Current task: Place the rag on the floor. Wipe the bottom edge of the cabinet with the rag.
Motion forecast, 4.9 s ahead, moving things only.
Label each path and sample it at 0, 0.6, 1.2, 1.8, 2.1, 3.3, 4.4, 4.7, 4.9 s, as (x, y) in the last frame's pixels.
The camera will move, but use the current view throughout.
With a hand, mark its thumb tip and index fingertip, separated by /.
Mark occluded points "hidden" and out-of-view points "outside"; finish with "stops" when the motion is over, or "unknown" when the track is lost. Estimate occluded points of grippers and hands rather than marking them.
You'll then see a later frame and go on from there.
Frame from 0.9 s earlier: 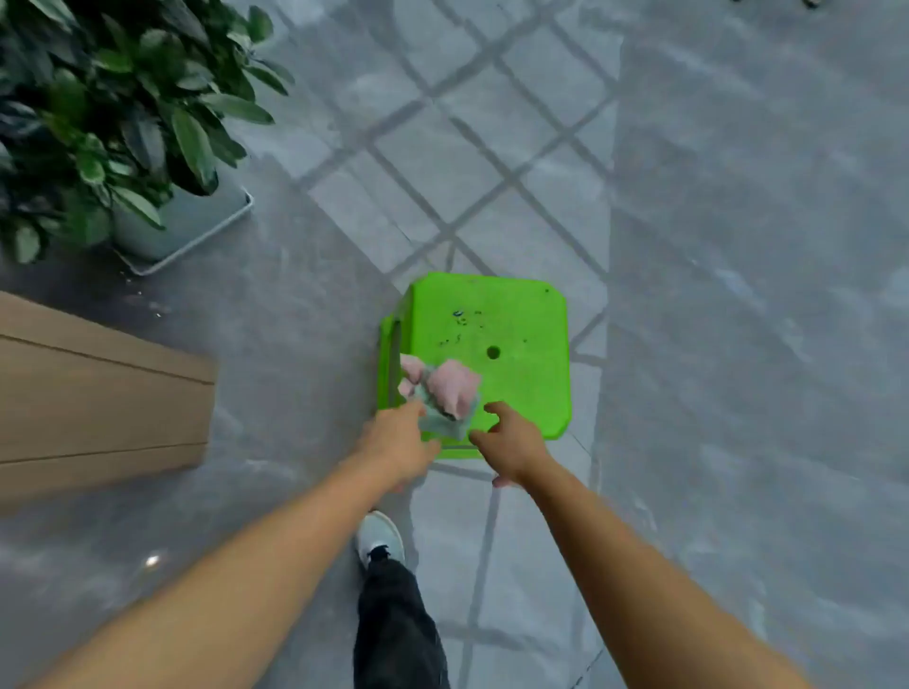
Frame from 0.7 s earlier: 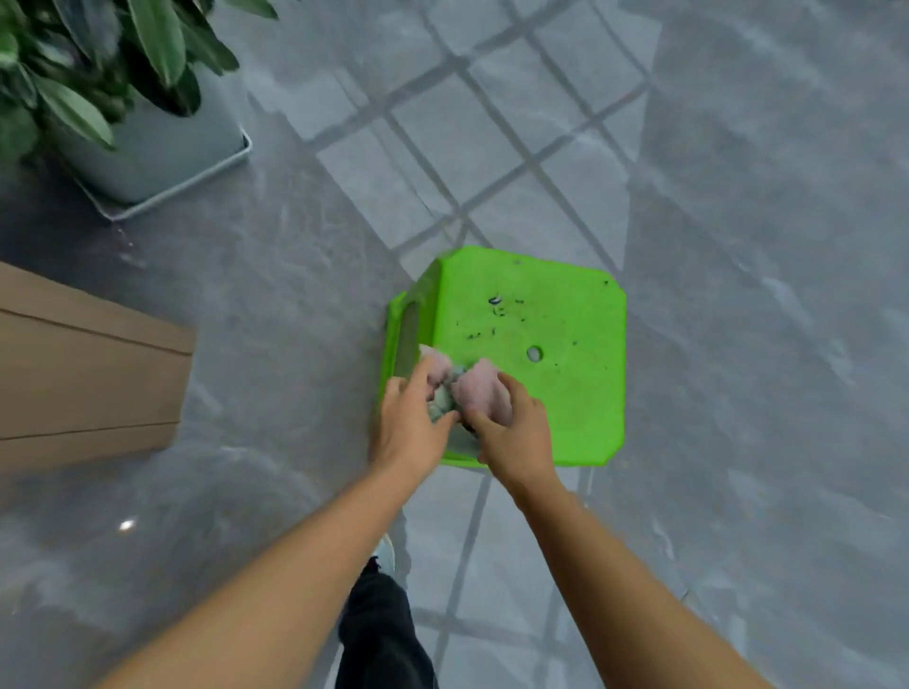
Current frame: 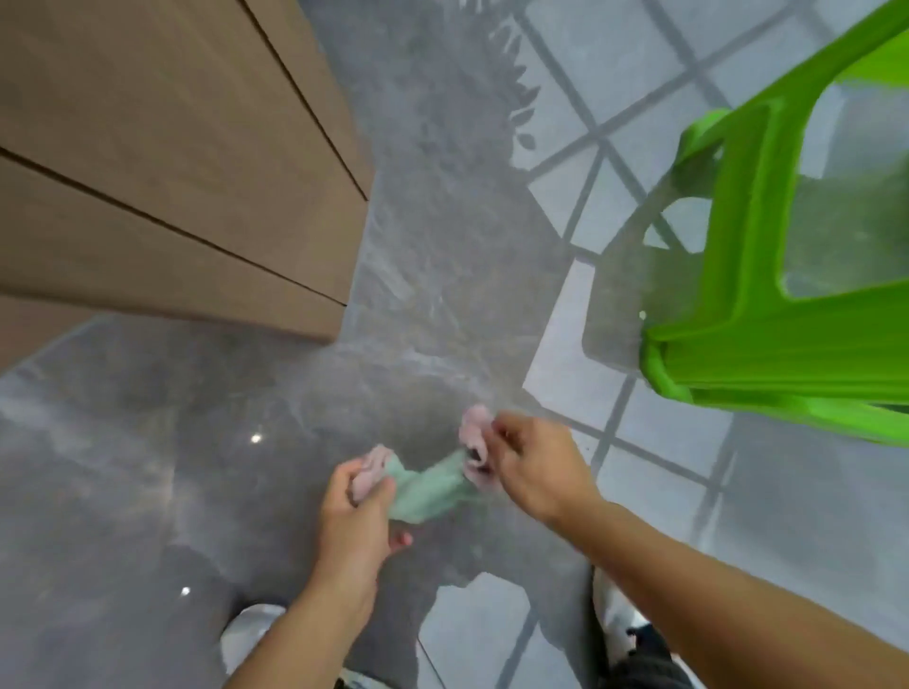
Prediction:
green and pink rag: (426, 480) (389, 261) (401, 200) (394, 220) (420, 169) (285, 415) (202, 427) (139, 410) (277, 427)
left hand: (391, 479)/(385, 463) (419, 377)/(339, 363) (446, 403)/(335, 359) (440, 398)/(329, 356) (439, 399)/(322, 357) (361, 464)/(258, 456) (365, 460)/(254, 456) (365, 462)/(250, 455) (367, 463)/(264, 452)
right hand: (487, 429)/(501, 458) (377, 289)/(389, 196) (384, 224)/(410, 147) (372, 263)/(402, 190) (383, 217)/(430, 151) (311, 455)/(270, 391) (227, 438)/(187, 395) (182, 428)/(143, 383) (346, 446)/(298, 410)

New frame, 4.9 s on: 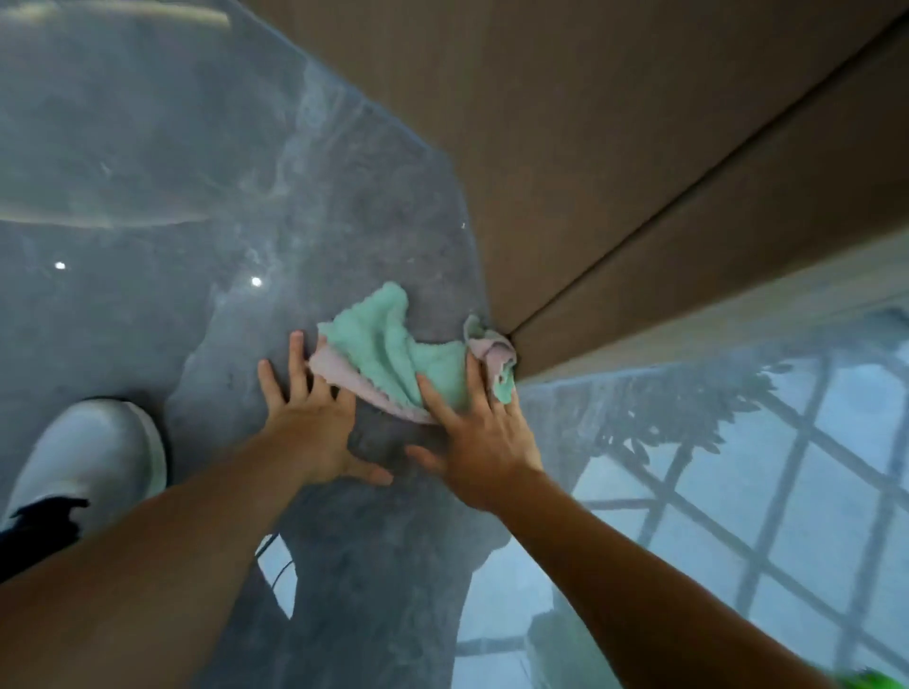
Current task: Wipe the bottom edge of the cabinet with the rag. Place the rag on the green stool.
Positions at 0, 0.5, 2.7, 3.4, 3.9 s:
green and pink rag: (408, 362) (651, 414) (672, 524) hidden hidden
left hand: (399, 478)/(354, 348) (491, 477)/(417, 349) (627, 502)/(521, 428) unknown
right hand: (409, 445)/(422, 372) (646, 398)/(698, 373) (676, 562)/(686, 510) unknown

